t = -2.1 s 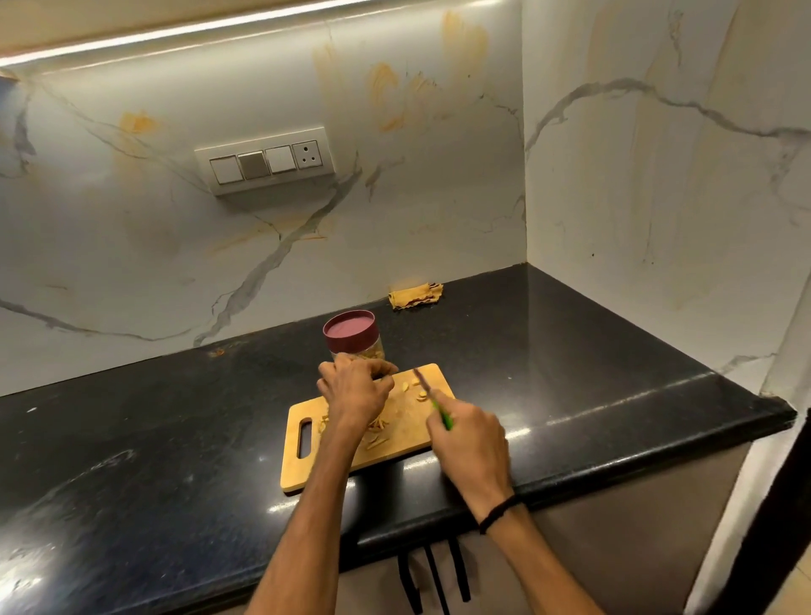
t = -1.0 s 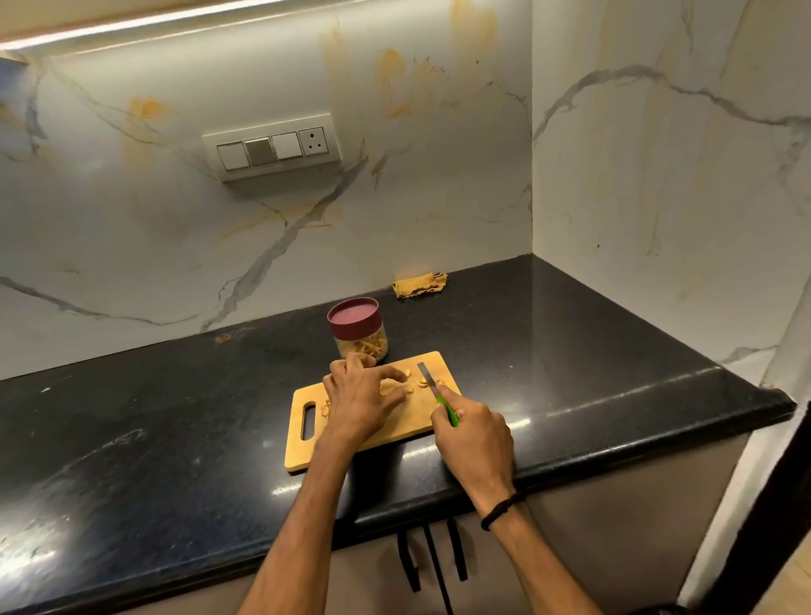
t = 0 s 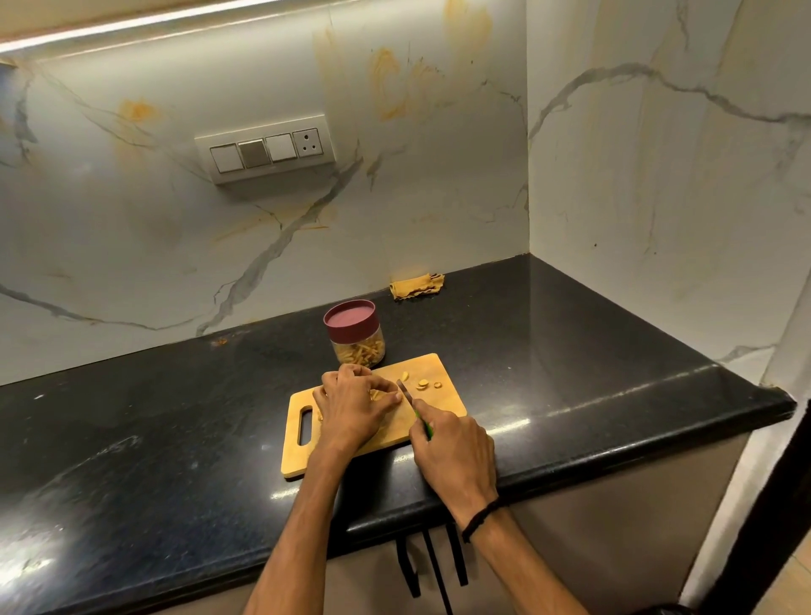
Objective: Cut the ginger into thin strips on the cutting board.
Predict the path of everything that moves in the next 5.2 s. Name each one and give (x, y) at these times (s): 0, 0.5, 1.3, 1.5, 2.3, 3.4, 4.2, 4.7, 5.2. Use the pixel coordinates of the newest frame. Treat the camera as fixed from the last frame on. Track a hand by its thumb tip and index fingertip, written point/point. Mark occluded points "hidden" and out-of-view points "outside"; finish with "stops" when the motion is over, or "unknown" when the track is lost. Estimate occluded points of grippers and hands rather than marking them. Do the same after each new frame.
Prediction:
left hand: (401, 394)/(393, 386) (396, 393)/(392, 384) (398, 393)/(393, 390) (398, 393)/(391, 388) (397, 393)/(388, 390) (395, 392)/(385, 389) (394, 391)/(384, 389) (392, 390)/(384, 387) (369, 380)/(363, 377)
right hand: (415, 405)/(413, 378) (414, 406)/(409, 381) (416, 406)/(412, 380) (413, 406)/(407, 381) (418, 410)/(413, 382) (412, 405)/(406, 380) (413, 408)/(406, 387) (410, 422)/(401, 405) (414, 406)/(412, 380)

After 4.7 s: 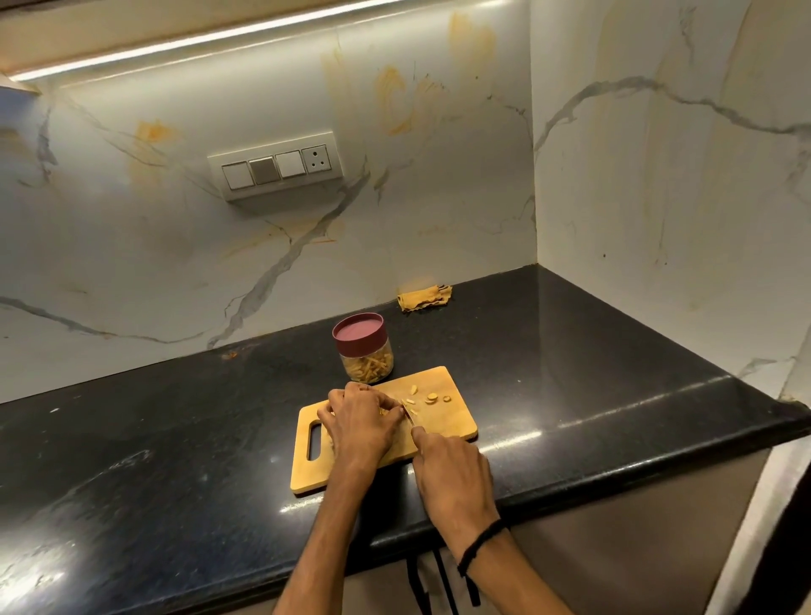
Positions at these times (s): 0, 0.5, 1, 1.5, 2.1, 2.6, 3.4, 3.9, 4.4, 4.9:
green-handled knife: (414, 427) (426, 421) (425, 426) (425, 422) (459, 409) (466, 407) (440, 420) (424, 418) stops
thin ginger slice: (432, 397) (432, 397) (432, 397) (432, 397) (432, 397) (422, 387) (412, 402) (413, 404) (414, 406) hidden
left hand: (401, 404)/(393, 401) (377, 394)/(372, 391) (381, 393)/(376, 388) (379, 392)/(383, 379) (424, 382)/(428, 370) (424, 383)/(421, 378) (417, 403)/(408, 396) stops
right hand: (419, 437)/(411, 419) (423, 421)/(421, 394) (426, 439)/(426, 403) (423, 425)/(423, 394) (457, 408)/(456, 380) (463, 409)/(462, 384) (440, 418)/(437, 390) (424, 421)/(421, 390) (429, 425)/(423, 403) (428, 420)/(422, 392)

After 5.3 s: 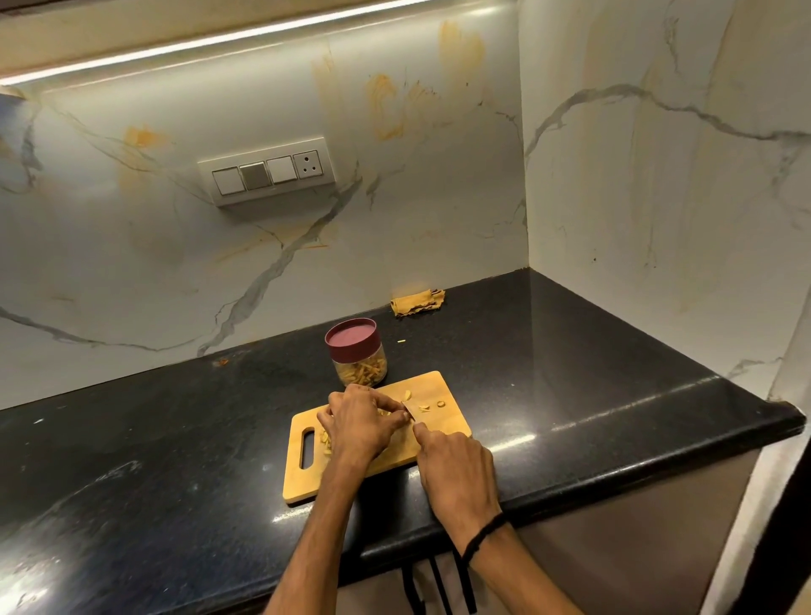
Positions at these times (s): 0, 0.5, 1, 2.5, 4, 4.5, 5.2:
green-handled knife: (414, 424) (420, 426) (410, 422) (402, 437) (423, 419) (430, 418) (431, 438)
left hand: (406, 412)/(401, 406) (406, 412)/(400, 408) (403, 408)/(399, 407) (397, 388)/(403, 380) (416, 405)/(409, 399) stops
right hand: (423, 433)/(415, 408) (424, 431)/(417, 404) (416, 426)/(408, 411) (408, 449)/(405, 416) (421, 431)/(421, 409) (429, 426)/(428, 397) (442, 451)/(433, 425)

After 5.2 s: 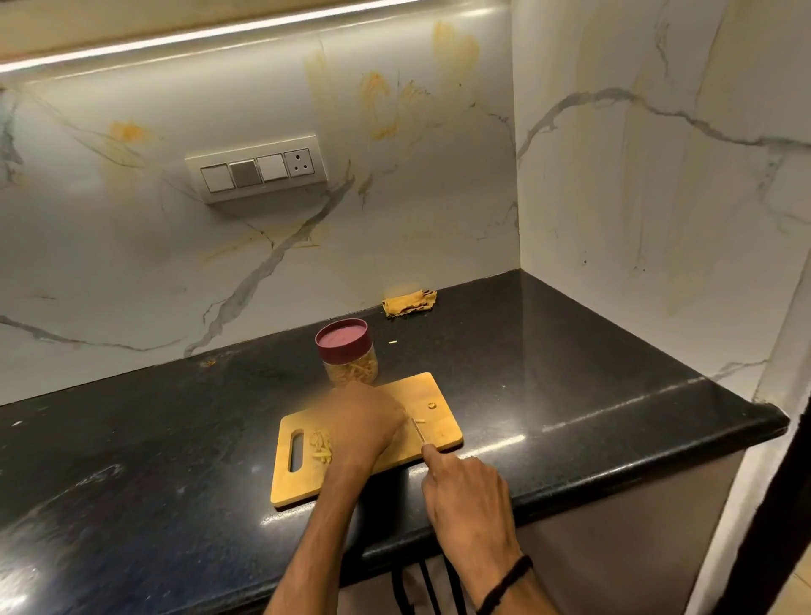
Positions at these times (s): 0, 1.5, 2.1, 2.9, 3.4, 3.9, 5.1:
green-handled knife: (422, 440) (444, 424) (429, 426) (422, 419) (422, 428) (418, 419) (414, 419)
small round ginger slice: (432, 406) (418, 405) (413, 409) stops
left hand: (404, 409)/(397, 404) (422, 402)/(413, 395) (413, 406)/(407, 399) (411, 407)/(404, 406) stops
right hand: (433, 453)/(424, 426) (445, 424)/(445, 391) (426, 428)/(426, 396) (424, 426)/(423, 396) (426, 441)/(422, 416) (422, 426)/(419, 397) (416, 426)/(413, 409)

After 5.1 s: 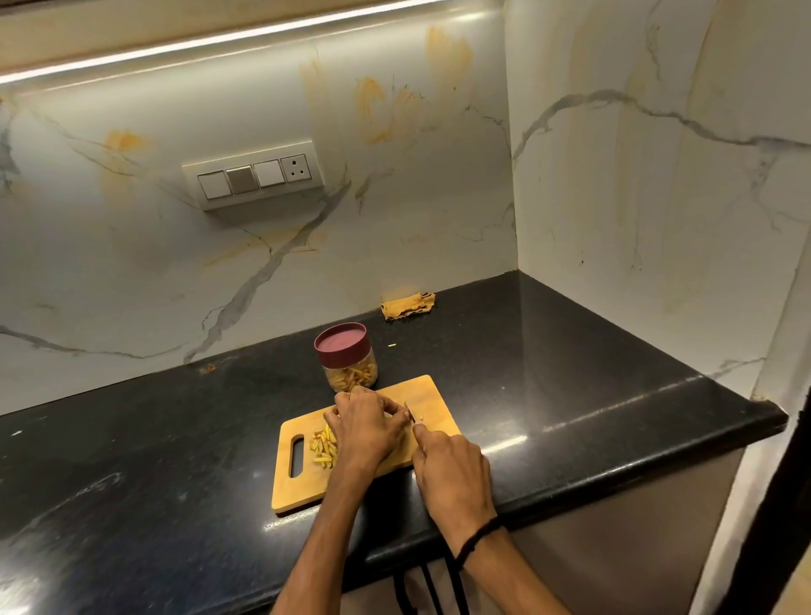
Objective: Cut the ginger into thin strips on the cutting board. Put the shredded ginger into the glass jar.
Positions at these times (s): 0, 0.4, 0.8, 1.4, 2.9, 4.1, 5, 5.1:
green-handled knife: (413, 422) (432, 449) (439, 446) (408, 431) (412, 448) (419, 416) (431, 422) (431, 422)
left hand: (405, 407)/(399, 407) (401, 407)/(393, 406) (368, 396)/(364, 392) (306, 392)/(312, 387) (295, 406)/(311, 407) (288, 409)/(307, 411) (293, 400)/(306, 405) (301, 387)/(300, 383)
right hand: (416, 429)/(413, 413) (438, 454)/(433, 424) (442, 465)/(439, 424) (405, 443)/(403, 415) (405, 469)/(408, 431) (417, 425)/(418, 413) (373, 351)/(388, 354) (342, 337)/(369, 337)

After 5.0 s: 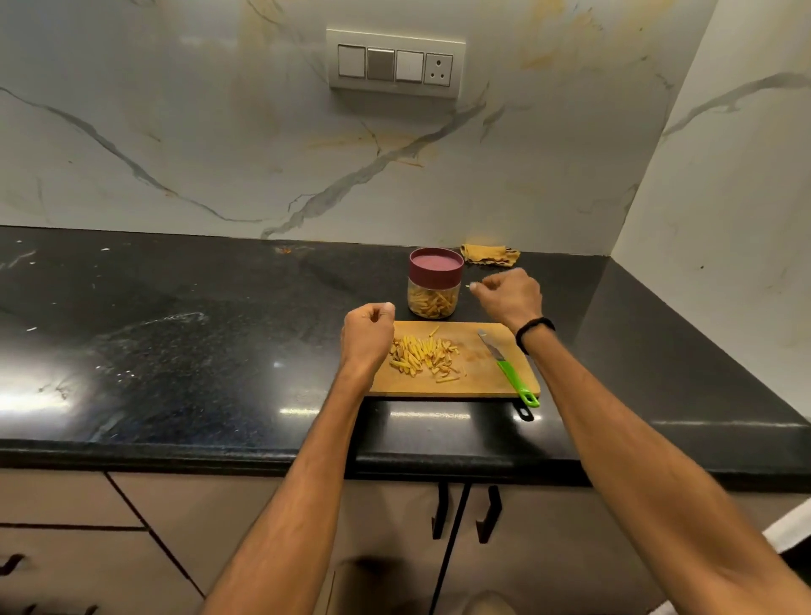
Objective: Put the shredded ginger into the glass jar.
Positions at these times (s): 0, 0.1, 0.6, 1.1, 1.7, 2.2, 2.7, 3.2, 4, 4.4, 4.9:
clear glass jar: (433, 297) (433, 297) (426, 284) (407, 276) (408, 280) (398, 272) (414, 287) (403, 282) (400, 265) (381, 257) (380, 288)
maroon jar lid: (436, 266) (436, 266) (427, 250) (416, 250) (422, 257) (408, 231) (425, 259) (416, 255) (441, 210) (438, 293) (445, 297)
left hand: (387, 302)/(398, 310) (397, 292)/(392, 289) (438, 306)/(385, 255) (430, 290)/(391, 239) (431, 301)/(397, 243) (429, 267)/(387, 234) (442, 299)/(409, 245) (429, 293)/(391, 242) (428, 282)/(384, 243) (415, 266)/(362, 239) (417, 302)/(360, 264)
right hand: (472, 282)/(481, 291) (448, 259)/(468, 268) (401, 263)/(435, 247) (384, 235)/(425, 250) (400, 255)/(426, 245) (380, 224)/(411, 219) (397, 246)/(432, 246) (399, 250)/(425, 229) (429, 210)/(442, 173) (421, 298)/(441, 282) (428, 336)/(446, 328)

